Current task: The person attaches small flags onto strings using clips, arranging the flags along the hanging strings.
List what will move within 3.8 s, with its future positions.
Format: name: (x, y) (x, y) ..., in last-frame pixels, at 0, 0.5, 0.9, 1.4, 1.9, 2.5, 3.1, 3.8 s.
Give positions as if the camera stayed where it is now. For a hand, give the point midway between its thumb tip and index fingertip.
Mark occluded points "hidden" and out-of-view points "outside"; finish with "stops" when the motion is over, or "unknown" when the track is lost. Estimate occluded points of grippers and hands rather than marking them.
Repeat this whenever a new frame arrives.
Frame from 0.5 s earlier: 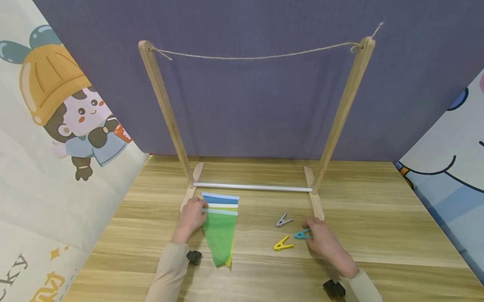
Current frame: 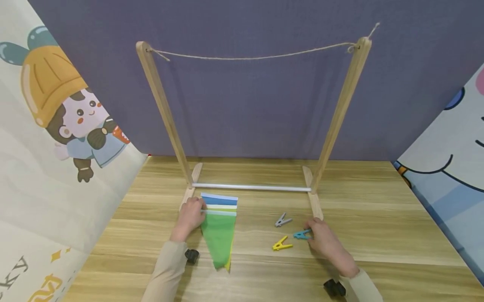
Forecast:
green triangular flag: (219, 233) (220, 232) (222, 232) (226, 226) (233, 214) (241, 199) (251, 191) (274, 169)
light blue clothespin: (302, 235) (302, 232) (302, 228) (302, 218) (303, 207) (308, 193) (312, 178) (323, 151)
left hand: (204, 213) (206, 214) (210, 213) (210, 206) (214, 197) (219, 185) (229, 174) (251, 155)
right hand: (311, 238) (311, 236) (311, 232) (312, 221) (313, 210) (318, 196) (323, 181) (333, 154)

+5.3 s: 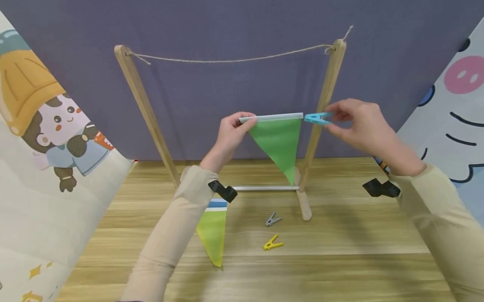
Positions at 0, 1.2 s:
green triangular flag: (280, 140) (293, 100)
light blue clothespin: (318, 118) (325, 69)
left hand: (259, 118) (269, 79)
right hand: (330, 120) (338, 66)

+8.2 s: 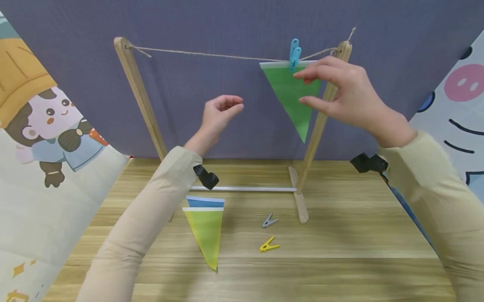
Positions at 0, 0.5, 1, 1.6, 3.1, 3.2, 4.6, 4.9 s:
left hand: (244, 103) (240, 112) (233, 122) (227, 134) (217, 154) (216, 155) (205, 183) (203, 190)
right hand: (304, 87) (301, 102) (298, 115) (293, 131) (284, 159) (283, 160) (275, 185) (274, 196)

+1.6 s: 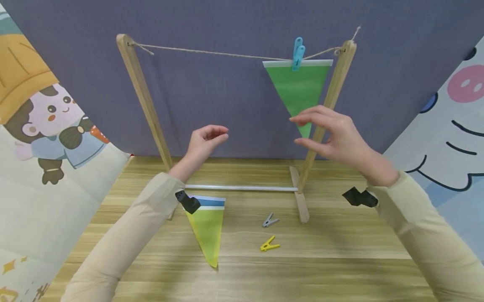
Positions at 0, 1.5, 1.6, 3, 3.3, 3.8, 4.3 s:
left hand: (228, 133) (218, 153) (218, 154) (206, 182) (204, 189) (201, 196) (196, 201)
right hand: (296, 130) (286, 159) (285, 160) (276, 184) (275, 195) (274, 214) (274, 231)

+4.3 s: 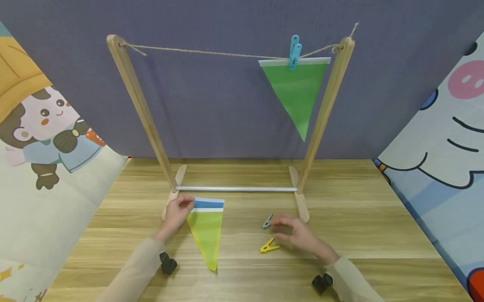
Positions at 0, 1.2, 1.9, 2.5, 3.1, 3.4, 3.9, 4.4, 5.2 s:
yellow triangular flag: (206, 232) (206, 233) (211, 225) (212, 222) (215, 215) (217, 209) (221, 199) (223, 192) (226, 178)
yellow clothespin: (268, 247) (269, 247) (268, 245) (268, 230) (269, 212) (269, 205) (266, 194) (263, 181) (262, 168)
left hand: (194, 203) (190, 211) (190, 212) (193, 203) (196, 194) (197, 190) (199, 181) (201, 175) (204, 158)
right hand: (274, 233) (274, 246) (274, 246) (275, 235) (277, 217) (276, 209) (273, 197) (271, 185) (271, 170)

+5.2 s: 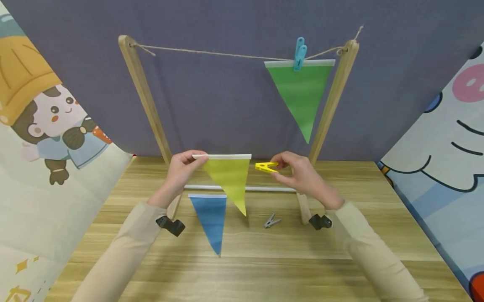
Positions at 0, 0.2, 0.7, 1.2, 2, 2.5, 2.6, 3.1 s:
yellow triangular flag: (231, 176) (233, 171) (237, 161) (240, 151) (244, 134) (245, 121) (245, 116) (245, 99)
yellow clothespin: (266, 167) (267, 162) (269, 153) (272, 140) (274, 125) (275, 105) (274, 100) (269, 75)
left hand: (209, 157) (211, 152) (214, 140) (216, 129) (220, 111) (221, 95) (221, 90) (219, 71)
right hand: (275, 170) (276, 165) (277, 155) (282, 143) (283, 127) (285, 107) (286, 100) (280, 72)

